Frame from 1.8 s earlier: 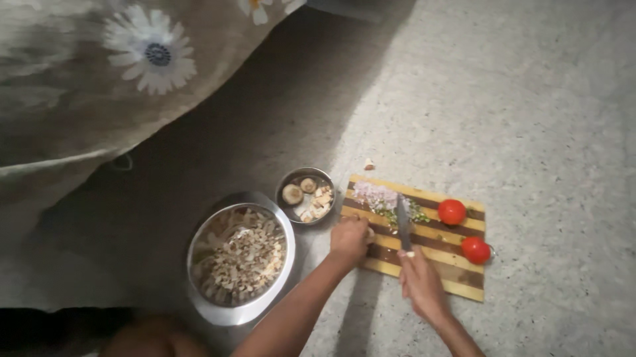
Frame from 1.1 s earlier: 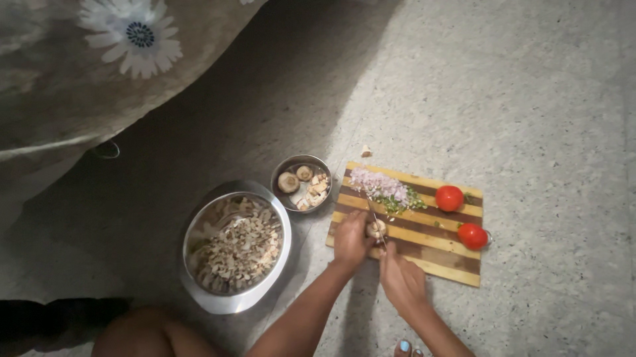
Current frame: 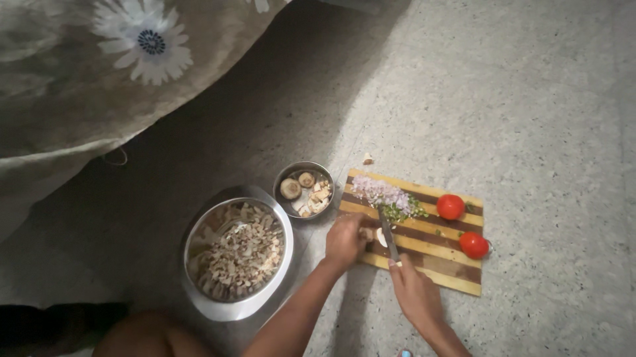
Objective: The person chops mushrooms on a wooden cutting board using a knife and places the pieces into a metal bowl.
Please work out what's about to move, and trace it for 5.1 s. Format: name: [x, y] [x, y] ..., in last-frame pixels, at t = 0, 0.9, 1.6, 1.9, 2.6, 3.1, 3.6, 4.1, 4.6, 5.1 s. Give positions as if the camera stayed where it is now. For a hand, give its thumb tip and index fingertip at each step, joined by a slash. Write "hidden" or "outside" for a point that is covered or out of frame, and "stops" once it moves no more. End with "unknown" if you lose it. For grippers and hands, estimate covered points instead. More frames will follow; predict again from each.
kitchen knife: [388, 235] [377, 232] [376, 235] [376, 248] [371, 235] [372, 243] [370, 234] [371, 248] [369, 233] [374, 249]
left hand: [363, 236]/[370, 223] [364, 240]/[363, 228] stops
right hand: [392, 264]/[399, 267] [378, 260]/[386, 261] [377, 262]/[386, 262] [377, 269]/[386, 263] [374, 263]/[384, 259] [372, 267]/[381, 265] [373, 263]/[381, 261] [373, 274]/[381, 272] [371, 261]/[380, 260] [377, 276]/[386, 274]

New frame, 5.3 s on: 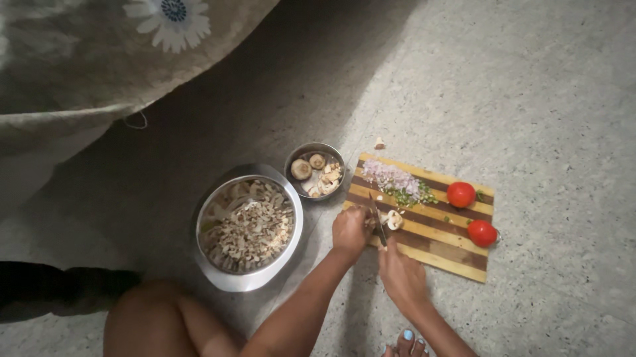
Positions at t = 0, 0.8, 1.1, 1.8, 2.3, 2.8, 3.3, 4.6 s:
kitchen knife: [379, 222] [380, 233] [374, 227] [377, 232] [376, 228] [375, 234] [379, 242] [379, 238]
right hand: [382, 249]/[390, 248] [382, 260]/[391, 253] [376, 255]/[385, 250] [380, 260]/[388, 251] [378, 258]/[387, 250] [376, 258]/[385, 252] [384, 270]/[392, 266] [381, 260]/[389, 259]

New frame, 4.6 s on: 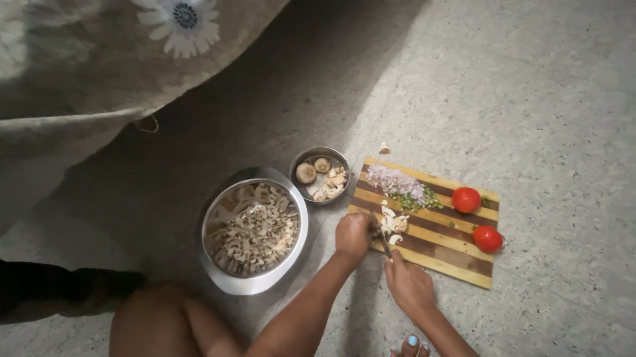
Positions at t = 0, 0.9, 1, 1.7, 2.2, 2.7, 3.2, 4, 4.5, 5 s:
left hand: [369, 228]/[375, 227] [370, 228]/[375, 226] [371, 228]/[375, 227] [370, 226]/[375, 226] [372, 228]/[375, 227] [370, 227]/[375, 225] [367, 229]/[365, 218] [367, 232]/[364, 221] [364, 235]/[363, 225] [369, 235]/[370, 225]

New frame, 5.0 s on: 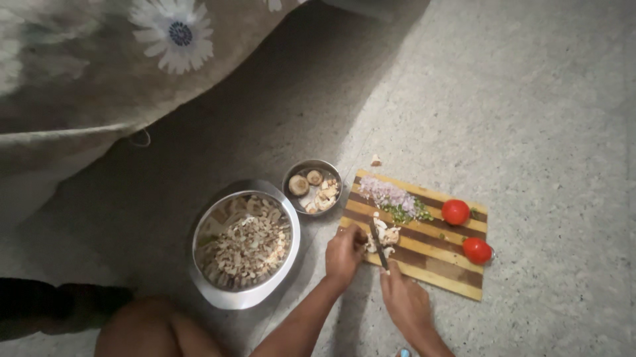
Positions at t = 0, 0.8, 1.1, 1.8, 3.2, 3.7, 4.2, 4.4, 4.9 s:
kitchen knife: [379, 245] [377, 254] [377, 250] [386, 248] [388, 254] [382, 248] [387, 233] [388, 239] [379, 252]
left hand: [360, 248]/[361, 239] [364, 252]/[365, 246] [363, 250]/[365, 245] [368, 250]/[365, 244] [373, 253]/[374, 237] [370, 246]/[373, 238] [367, 256]/[374, 239] [363, 251]/[373, 240] [365, 253]/[369, 246]
right hand: [382, 276]/[390, 268] [379, 279]/[387, 279] [381, 276]/[388, 273] [390, 276]/[398, 271] [387, 272]/[396, 273] [387, 269]/[396, 270] [391, 263]/[400, 266] [391, 266]/[399, 268] [383, 273]/[392, 272]

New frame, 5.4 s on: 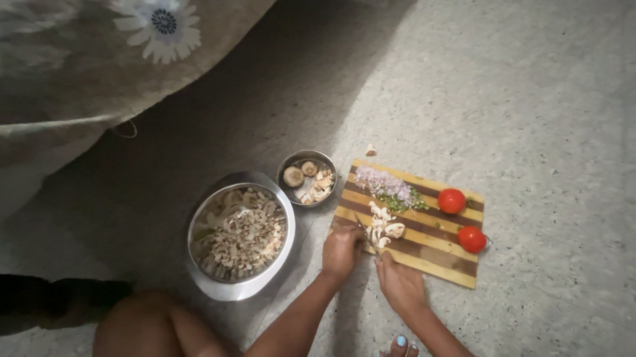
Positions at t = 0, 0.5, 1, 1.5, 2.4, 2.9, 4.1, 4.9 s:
kitchen knife: [367, 235] [375, 246] [382, 243] [379, 237] [385, 229] [383, 231] [380, 235] [370, 235]
left hand: [361, 243]/[365, 239] [360, 242]/[362, 238] [368, 238]/[372, 233] [368, 236]/[370, 230] [373, 231]/[376, 205] [370, 232]/[372, 195] [364, 239]/[365, 229] [360, 239]/[360, 232]

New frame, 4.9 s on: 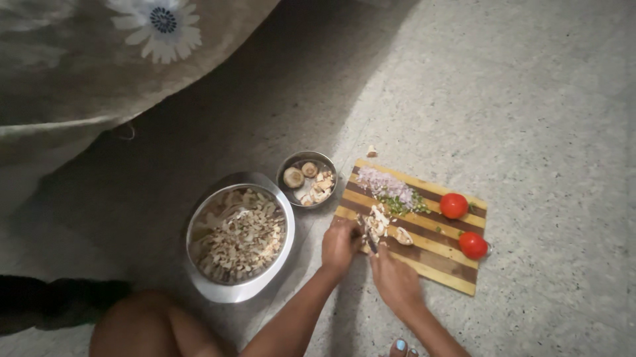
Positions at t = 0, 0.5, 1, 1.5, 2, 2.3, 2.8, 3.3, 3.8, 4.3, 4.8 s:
kitchen knife: [369, 237] [377, 237] [374, 241] [379, 242] [382, 231] [385, 233] [380, 234] [380, 227] [385, 224] [379, 225] [386, 241]
left hand: [358, 242]/[359, 234] [358, 243]/[361, 233] [362, 245]/[363, 236] [357, 241]/[361, 225] [362, 244]/[358, 198] [364, 246]/[360, 207] [359, 243]/[365, 220] [360, 241]/[367, 220] [361, 238]/[372, 215] [363, 236]/[368, 215] [360, 242]/[369, 222]
right hand: [374, 254]/[383, 255] [382, 257]/[391, 254] [378, 264]/[386, 262] [381, 263]/[389, 253] [386, 254]/[396, 251] [387, 254]/[398, 253] [382, 257]/[390, 260] [381, 249]/[389, 252] [389, 249]/[398, 251] [382, 249]/[391, 249] [390, 264]/[399, 261]

